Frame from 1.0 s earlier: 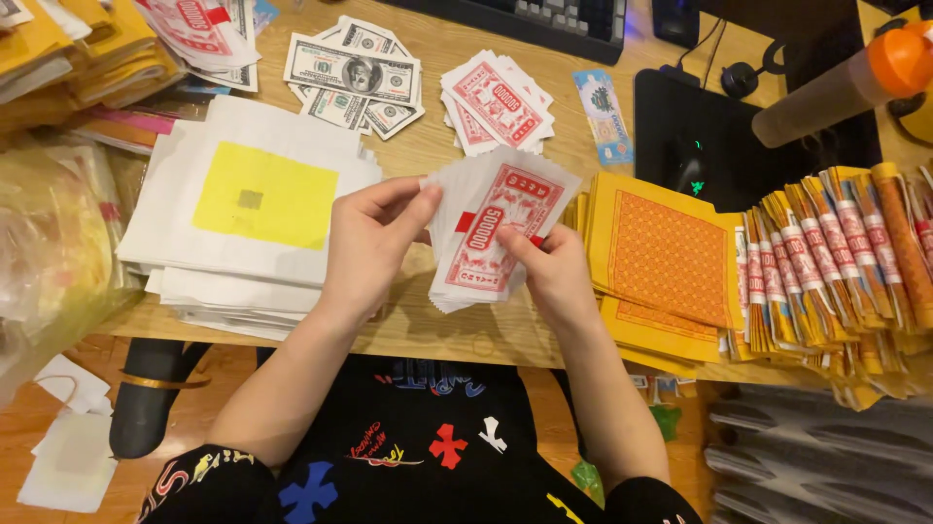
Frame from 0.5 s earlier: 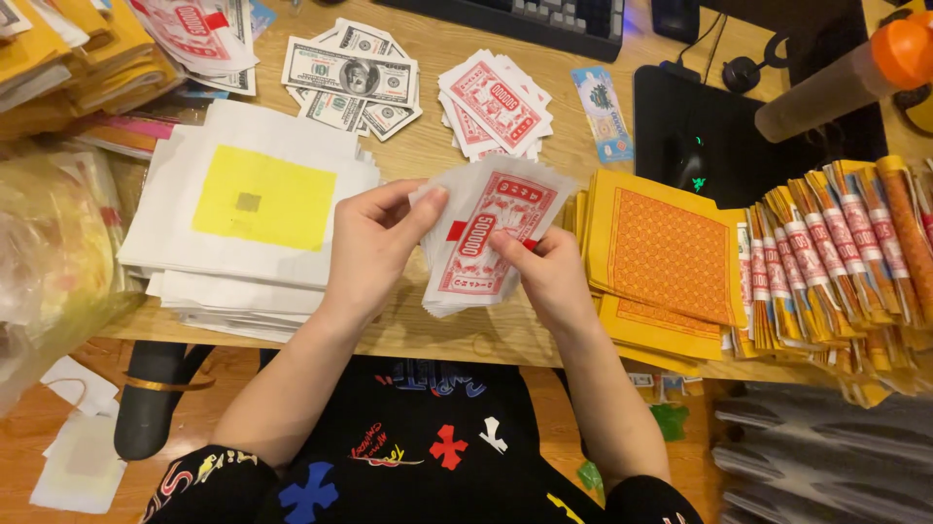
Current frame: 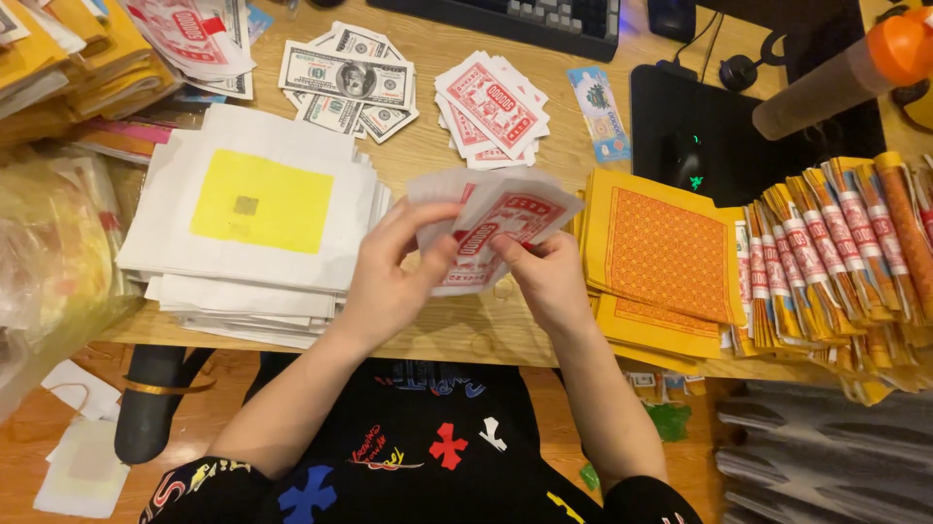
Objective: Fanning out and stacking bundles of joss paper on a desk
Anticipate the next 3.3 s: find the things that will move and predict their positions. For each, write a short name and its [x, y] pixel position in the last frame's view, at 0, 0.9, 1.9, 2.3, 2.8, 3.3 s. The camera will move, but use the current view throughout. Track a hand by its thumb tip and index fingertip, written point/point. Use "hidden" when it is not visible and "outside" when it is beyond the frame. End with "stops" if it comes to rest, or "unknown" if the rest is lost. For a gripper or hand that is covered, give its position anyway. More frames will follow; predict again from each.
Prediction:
stack of red-printed white joss paper: [488, 229] [452, 266] [390, 191] [463, 237] [477, 259] [471, 266]
thin bunch of red-printed joss notes: hidden [511, 211] [493, 114] stops
left hand: [455, 235]/[465, 210] [416, 269]/[432, 241] [373, 197]/[378, 191] [441, 227]/[439, 221] [447, 218]/[458, 223] [444, 227]/[452, 232]
right hand: [483, 236]/[485, 236] [564, 198]/[558, 180] [561, 73]/[561, 70] [479, 235]/[480, 225] [491, 250]/[483, 238] [482, 256]/[473, 244]

